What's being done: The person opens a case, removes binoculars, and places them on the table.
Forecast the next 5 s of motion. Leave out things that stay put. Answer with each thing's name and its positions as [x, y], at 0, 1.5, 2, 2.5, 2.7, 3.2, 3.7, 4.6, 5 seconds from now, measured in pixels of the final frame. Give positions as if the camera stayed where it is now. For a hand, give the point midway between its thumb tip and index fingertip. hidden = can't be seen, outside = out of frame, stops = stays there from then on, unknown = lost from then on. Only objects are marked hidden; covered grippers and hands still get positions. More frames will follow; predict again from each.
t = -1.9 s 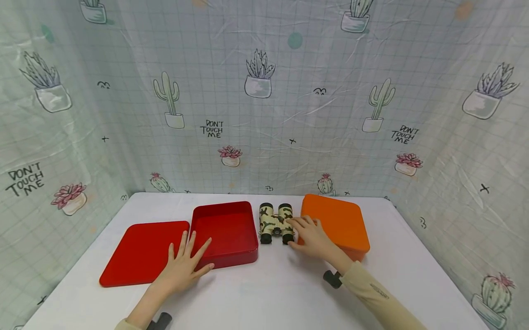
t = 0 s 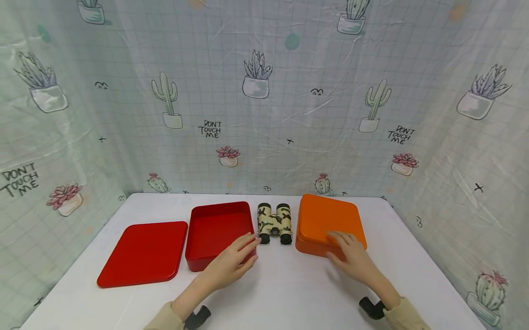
left hand: [258, 252] [288, 229] [291, 229] stops
right hand: [326, 245] [363, 239] [370, 239] [367, 243] stops

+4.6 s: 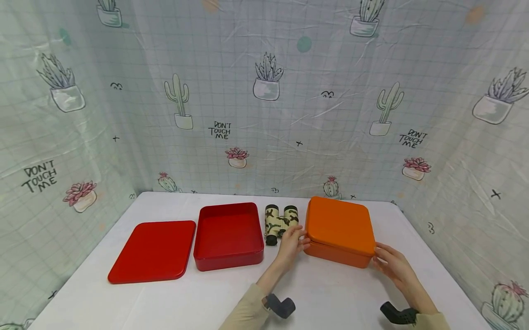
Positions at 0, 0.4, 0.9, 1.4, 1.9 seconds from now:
orange square lid: [341, 225] [341, 225] [345, 224] [351, 227] [361, 231]
left hand: [300, 230] [300, 229] [302, 229] [306, 232] [314, 236]
right hand: [375, 247] [375, 246] [380, 249] [386, 251] [398, 258]

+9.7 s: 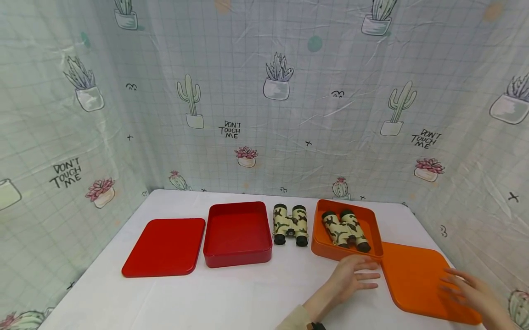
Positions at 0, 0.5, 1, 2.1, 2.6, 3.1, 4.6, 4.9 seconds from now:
left hand: [369, 258] [357, 255] [344, 242] [342, 227] [341, 231] [347, 231] stops
right hand: [442, 272] [419, 262] [394, 254] [369, 247] stops

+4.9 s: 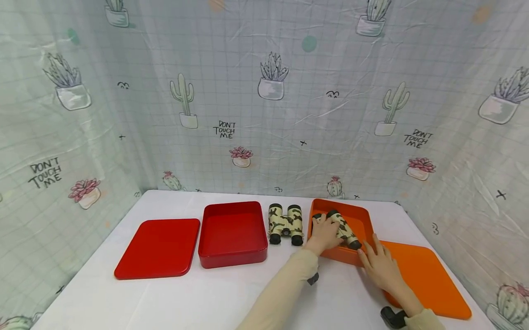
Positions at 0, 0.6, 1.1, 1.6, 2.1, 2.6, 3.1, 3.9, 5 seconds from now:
left hand: [340, 233] [343, 230] [347, 230] [343, 233] [340, 233] [341, 234] [343, 231] [342, 229] [346, 224]

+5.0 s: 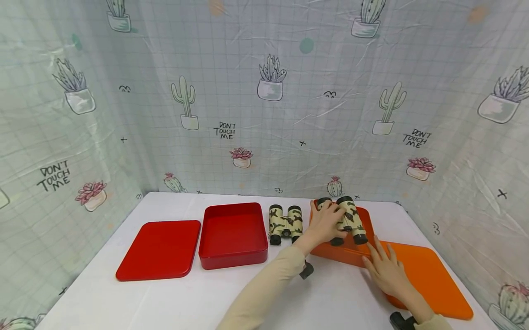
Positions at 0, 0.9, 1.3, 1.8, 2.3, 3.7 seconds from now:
camouflage binoculars: [341, 220] [342, 229] [339, 234] [335, 243] [328, 257] [321, 276]
left hand: [346, 224] [345, 232] [343, 237] [337, 247] [332, 260] [325, 282]

